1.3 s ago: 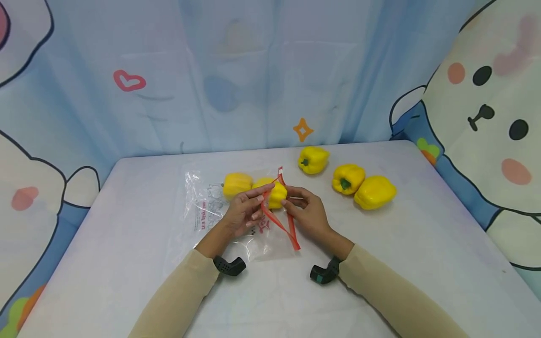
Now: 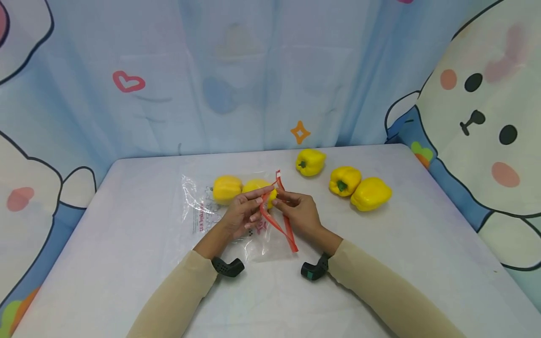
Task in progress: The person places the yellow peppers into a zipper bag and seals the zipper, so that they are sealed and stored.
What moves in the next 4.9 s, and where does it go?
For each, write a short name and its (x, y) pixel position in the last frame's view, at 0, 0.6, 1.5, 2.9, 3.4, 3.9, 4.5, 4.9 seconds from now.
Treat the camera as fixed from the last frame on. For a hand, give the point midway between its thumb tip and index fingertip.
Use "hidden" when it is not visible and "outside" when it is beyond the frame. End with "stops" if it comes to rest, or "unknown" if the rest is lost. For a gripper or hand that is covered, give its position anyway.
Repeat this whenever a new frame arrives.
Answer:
yellow bell pepper: (371, 194) (371, 194) (369, 194) (377, 195) (378, 191) (378, 191) (382, 188) (385, 188)
right hand: (290, 195) (304, 193) (379, 187) (392, 189) (397, 188) (399, 187) (403, 185) (407, 185)

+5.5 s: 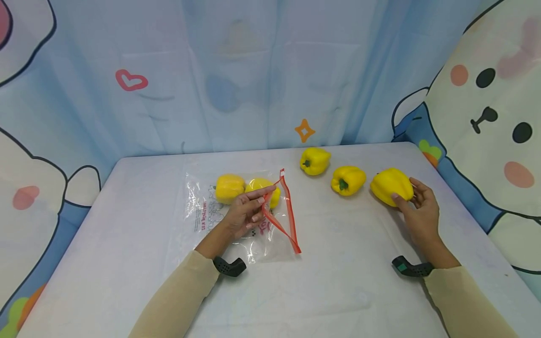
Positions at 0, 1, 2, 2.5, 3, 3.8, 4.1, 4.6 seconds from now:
yellow bell pepper: (392, 187) (394, 186) (396, 181) (366, 180) (317, 198) (299, 198) stops
right hand: (415, 184) (417, 183) (419, 179) (386, 180) (337, 195) (318, 194) stops

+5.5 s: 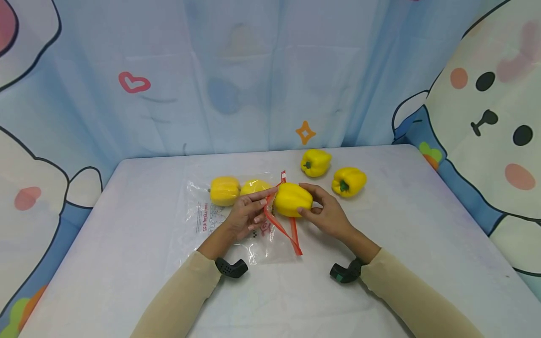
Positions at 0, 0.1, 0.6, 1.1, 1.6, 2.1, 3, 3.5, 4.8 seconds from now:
yellow bell pepper: (225, 192) (225, 192) (223, 192) (221, 191) (218, 192) (217, 192) (215, 193) (214, 193) (209, 195)
yellow bell pepper: (256, 192) (255, 192) (255, 192) (252, 192) (249, 192) (248, 191) (247, 190) (245, 191) (240, 191)
yellow bell pepper: (292, 200) (293, 200) (291, 202) (289, 203) (287, 203) (285, 202) (283, 203) (281, 201) (276, 198)

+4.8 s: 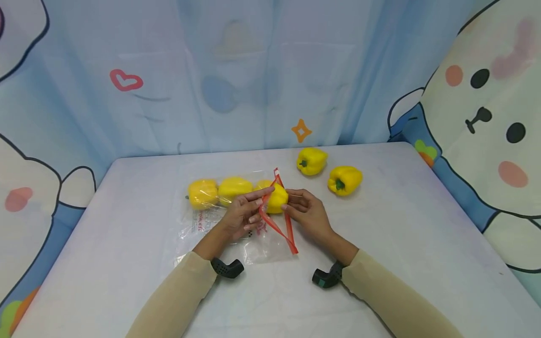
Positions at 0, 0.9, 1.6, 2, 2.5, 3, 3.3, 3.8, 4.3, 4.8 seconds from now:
right hand: (299, 198) (295, 199) (294, 201) (293, 202) (293, 202) (296, 199) (306, 190) (367, 162) (365, 174) (360, 176)

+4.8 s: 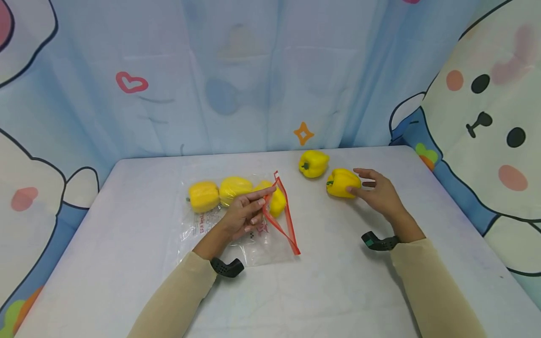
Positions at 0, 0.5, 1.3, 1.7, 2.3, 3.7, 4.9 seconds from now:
yellow bell pepper: (344, 183) (342, 183) (341, 183) (341, 183) (338, 185) (300, 207) (284, 226)
right hand: (362, 178) (360, 179) (359, 178) (357, 178) (354, 181) (319, 199) (302, 217)

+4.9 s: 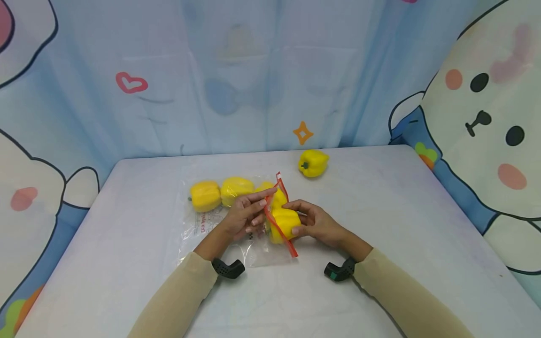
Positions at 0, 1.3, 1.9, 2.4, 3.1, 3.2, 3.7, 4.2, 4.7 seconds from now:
yellow bell pepper: (284, 225) (275, 228) (274, 228) (272, 229) (271, 230) stops
right hand: (301, 216) (300, 220) (299, 222) (297, 222) (295, 223) (295, 223) (294, 223) (296, 222) (334, 161)

